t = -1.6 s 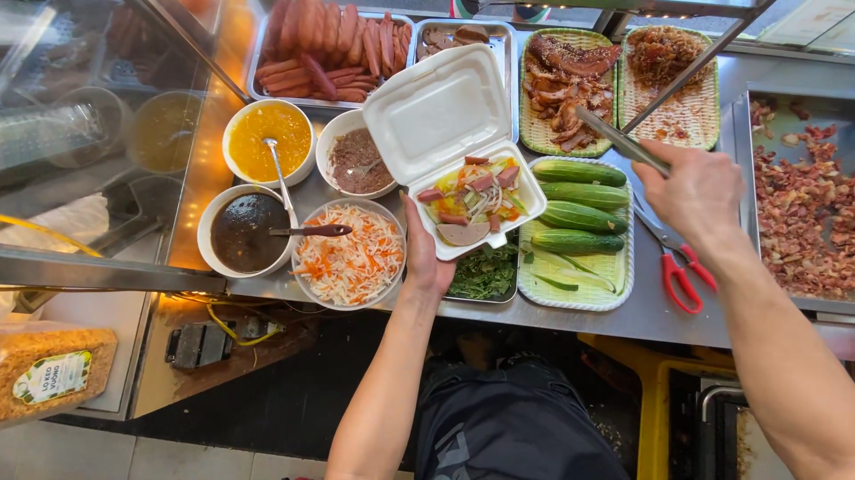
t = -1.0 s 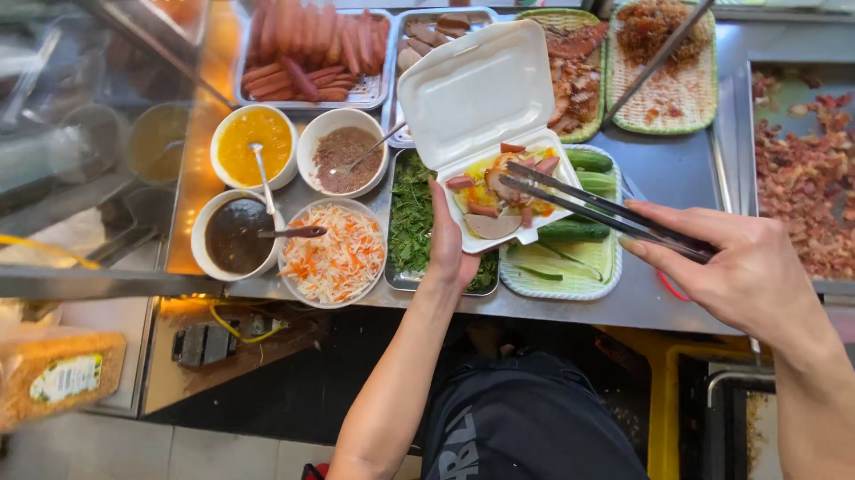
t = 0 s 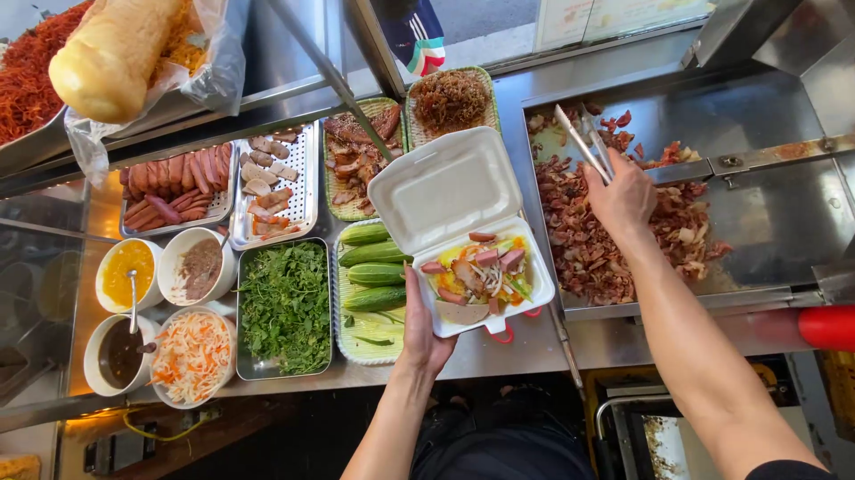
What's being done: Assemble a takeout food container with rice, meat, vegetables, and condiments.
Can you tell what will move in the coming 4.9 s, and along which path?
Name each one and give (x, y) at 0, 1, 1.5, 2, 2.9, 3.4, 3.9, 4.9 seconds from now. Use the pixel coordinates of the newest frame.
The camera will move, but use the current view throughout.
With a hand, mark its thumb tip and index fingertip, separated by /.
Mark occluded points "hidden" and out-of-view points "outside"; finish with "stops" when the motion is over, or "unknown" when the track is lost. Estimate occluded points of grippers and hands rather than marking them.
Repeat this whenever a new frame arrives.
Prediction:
white foam clamshell container: (464, 237) (496, 185) (342, 250) (81, 343) (20, 315) (46, 277) (46, 290) (90, 297)
metal tongs: (585, 144) (597, 229) (459, 280) outside outside outside (78, 322) (133, 362)
portion of chopped grilled meat: (574, 123) (503, 214) (369, 287) (119, 371) (54, 340) (88, 296) hidden hidden
clump of pale meat floss: hidden hidden hidden hidden outside outside (54, 322) (96, 341)
left hand: (407, 269)/(443, 259) (442, 218)/(482, 206) (290, 298)/(341, 270) (48, 409)/(95, 357) outside/(33, 344) (25, 334)/(70, 301) (30, 345)/(72, 310) (64, 353)/(117, 315)
right hand: (588, 171)/(603, 157) (630, 254)/(611, 212) (502, 289)/(474, 257) (65, 209)/(35, 165) outside outside (113, 338)/(107, 293) (154, 387)/(164, 348)

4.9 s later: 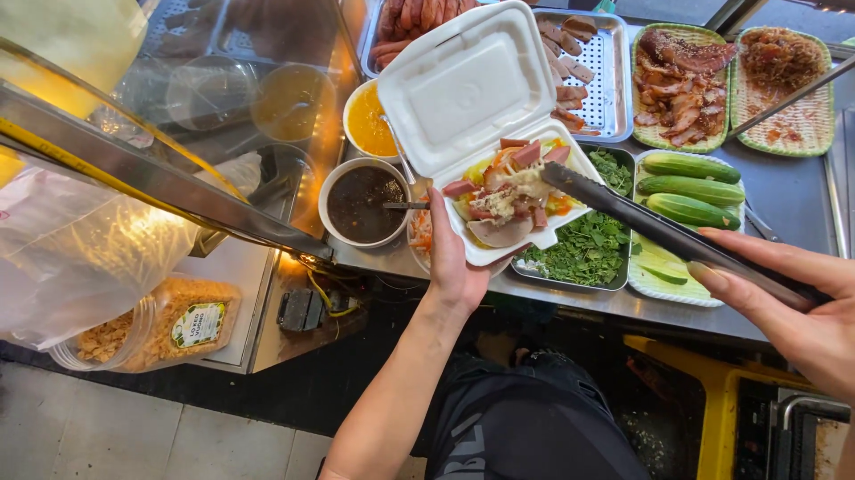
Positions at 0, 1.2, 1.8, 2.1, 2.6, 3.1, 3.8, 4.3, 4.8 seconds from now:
white foam clamshell container: (488, 140) (507, 144) (469, 150) (387, 229) (312, 307) (290, 326) (288, 310) (270, 289) (256, 320)
metal tongs: (675, 237) (650, 218) (697, 177) (588, 237) (548, 273) stops
ladle with brown handle: (405, 205) (405, 205) (405, 205) (405, 205) (405, 205) (350, 201) (422, 140) (456, 208) (458, 190)
clump of pale meat floss: (514, 193) (526, 208) (507, 197) (433, 269) (366, 333) (343, 350) (345, 321) (335, 322) (322, 322)
left hand: (431, 191)/(480, 173) (448, 199)/(489, 183) (422, 214)/(458, 186) (356, 300)/(389, 257) (288, 387)/(320, 334) (269, 401)/(300, 364) (282, 392)/(307, 343) (274, 369)/(298, 321) (251, 410)/(281, 348)
right hand: (706, 274)/(704, 234) (680, 256)/(684, 208) (711, 231)/(707, 185) (613, 262)/(615, 236) (458, 246)/(457, 211) (385, 207)/(379, 192) (508, 116)/(493, 123) (586, 172)/(560, 175) unknown

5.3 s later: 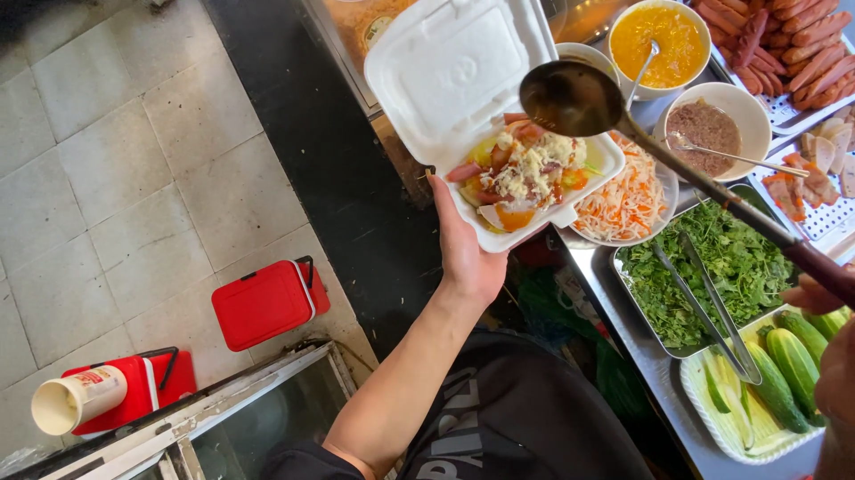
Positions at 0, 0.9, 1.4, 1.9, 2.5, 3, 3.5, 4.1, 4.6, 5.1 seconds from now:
white foam clamshell container: (492, 117) (327, 124) (230, 82) (246, 70) (255, 48) (242, 29) (284, 70) (618, 386) outside outside
ladle with brown handle: (695, 177) (590, 109) hidden hidden hidden hidden hidden (629, 137) stops
clump of pale meat floss: (532, 167) (367, 161) (273, 133) (281, 115) (285, 91) (276, 88) (292, 149) hidden hidden hidden
pinch of fried shallots: hidden hidden hidden (367, 7) outside (229, 49) (292, 139) hidden hidden hidden
left hand: (431, 182)/(474, 163) (285, 193)/(326, 167) (178, 151)/(230, 126) (193, 127)/(244, 113) (195, 96)/(254, 84) (180, 86)/(243, 72) (198, 107)/(260, 106) (579, 261)/(623, 308) outside outside
right hand: outside/(818, 297) (614, 106)/(625, 86) outside (377, 18)/(363, 20) outside (250, 31)/(230, 24) (395, 50)/(396, 78) (638, 360)/(625, 309) outside outside

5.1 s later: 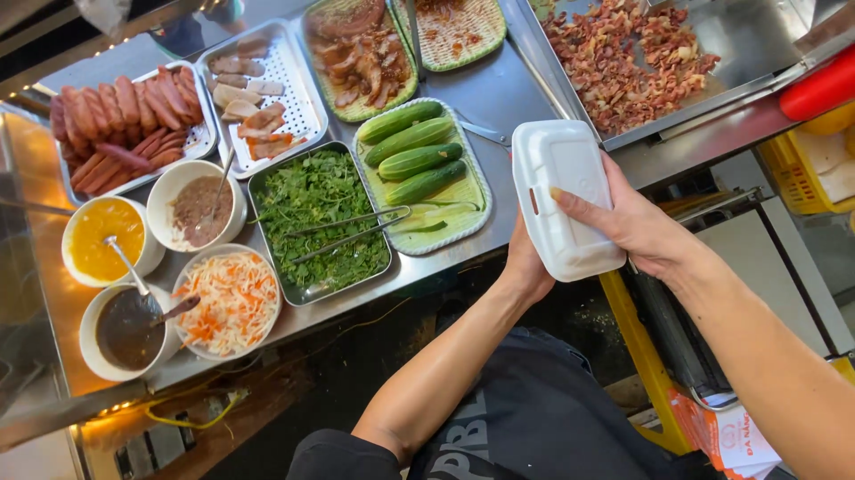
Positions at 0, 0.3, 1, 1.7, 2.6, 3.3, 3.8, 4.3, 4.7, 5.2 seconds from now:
white foam clamshell container: (566, 200) (566, 194) (475, 176) (513, 152) (448, 216) (239, 359) (233, 366) (274, 293) (233, 229) (242, 230)
metal tongs: (347, 233) (347, 233) (347, 233) (347, 233) (347, 233) (326, 232) (316, 206) (279, 164) (306, 262) (233, 305)
red-handled scissors: (488, 135) (488, 135) (504, 137) (625, 94) (597, 141) stops
clump of pale meat floss: hidden hidden hidden hidden hidden (201, 417) (193, 418) (245, 338) (232, 292) (239, 290)
pinch of fried shallots: hidden hidden hidden hidden hidden (192, 410) (191, 414) (239, 334) (227, 291) (231, 288)
sprig of cilantro: hidden hidden hidden hidden hidden hidden (277, 210) (156, 178) (181, 280) (209, 262)
left hand: (536, 188)/(556, 171) (516, 180)/(542, 189) (466, 166)/(468, 166) (498, 136)/(512, 128) (406, 225)/(439, 183) (131, 448)/(180, 368) (126, 444)/(172, 368) (177, 355)/(219, 293) (166, 306)/(169, 245) (157, 315)/(197, 237)
right hand: (559, 198)/(572, 148) (558, 195)/(575, 145) (511, 169)/(528, 137) (580, 115)/(581, 96) (486, 213)/(462, 179) (341, 246)/(326, 218) (342, 217)/(332, 191) (310, 177)/(303, 139) (342, 281)/(339, 238) (286, 323)/(254, 284)

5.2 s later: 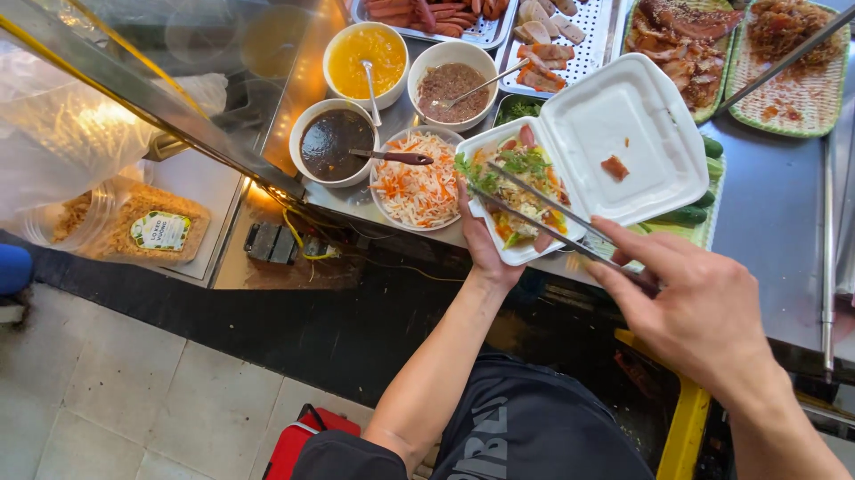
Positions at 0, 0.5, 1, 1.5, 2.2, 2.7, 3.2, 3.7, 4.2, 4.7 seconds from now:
white foam clamshell container: (574, 163) (558, 151) (469, 145) (474, 146) (499, 130) (541, 137) (532, 144) (564, 139) (592, 173) (607, 180)
metal tongs: (564, 224) (627, 242) (668, 212) (647, 223) (696, 203) (579, 217) hidden hidden hidden hidden
clump of pale meat floss: (521, 207) (503, 198) (417, 190) (423, 191) (448, 172) hidden hidden hidden hidden hidden
pinch of fried shallots: (516, 200) (496, 192) (415, 184) (421, 185) (446, 169) hidden hidden hidden hidden hidden
sprig of cilantro: (505, 165) (485, 160) (399, 163) (408, 166) (439, 144) hidden hidden hidden hidden hidden
sprig of cilantro: hidden hidden hidden (579, 169) (552, 119) (486, 168) (475, 179) (520, 198) (554, 198) (566, 189)
left hand: (456, 180)/(517, 139) (441, 180)/(496, 138) (365, 183)/(396, 136) (377, 187)/(403, 143) (397, 172)/(429, 122) (426, 169)/(470, 120) (414, 171)/(465, 127) (452, 173)/(505, 139) (480, 174)/(540, 150) (496, 171)/(553, 146)
right hand: (599, 272)/(597, 221) (647, 277)/(659, 231) (678, 249)/(705, 217) (661, 249)/(677, 224) (718, 257)/(724, 212) (604, 265)/(621, 217) (567, 209)/(580, 195) (503, 158)/(516, 153) (508, 142)/(530, 136) (541, 140)/(567, 128)

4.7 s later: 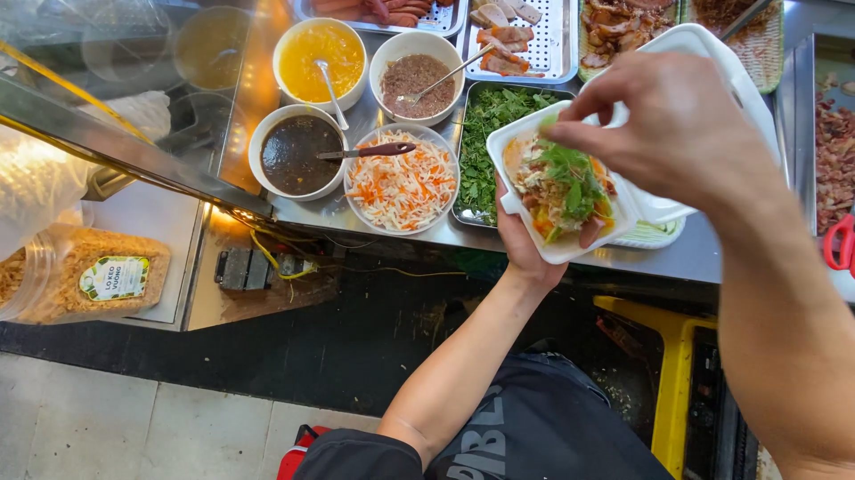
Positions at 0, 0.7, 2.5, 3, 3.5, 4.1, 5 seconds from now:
white foam clamshell container: (617, 167) (793, 232) hidden hidden hidden (833, 186) (833, 186)
sprig of cilantro: (572, 180) (743, 231) hidden hidden hidden hidden hidden
left hand: (500, 170)/(556, 137) (677, 197)/(758, 200) unknown
right hand: (556, 135)/(578, 119) outside outside unknown

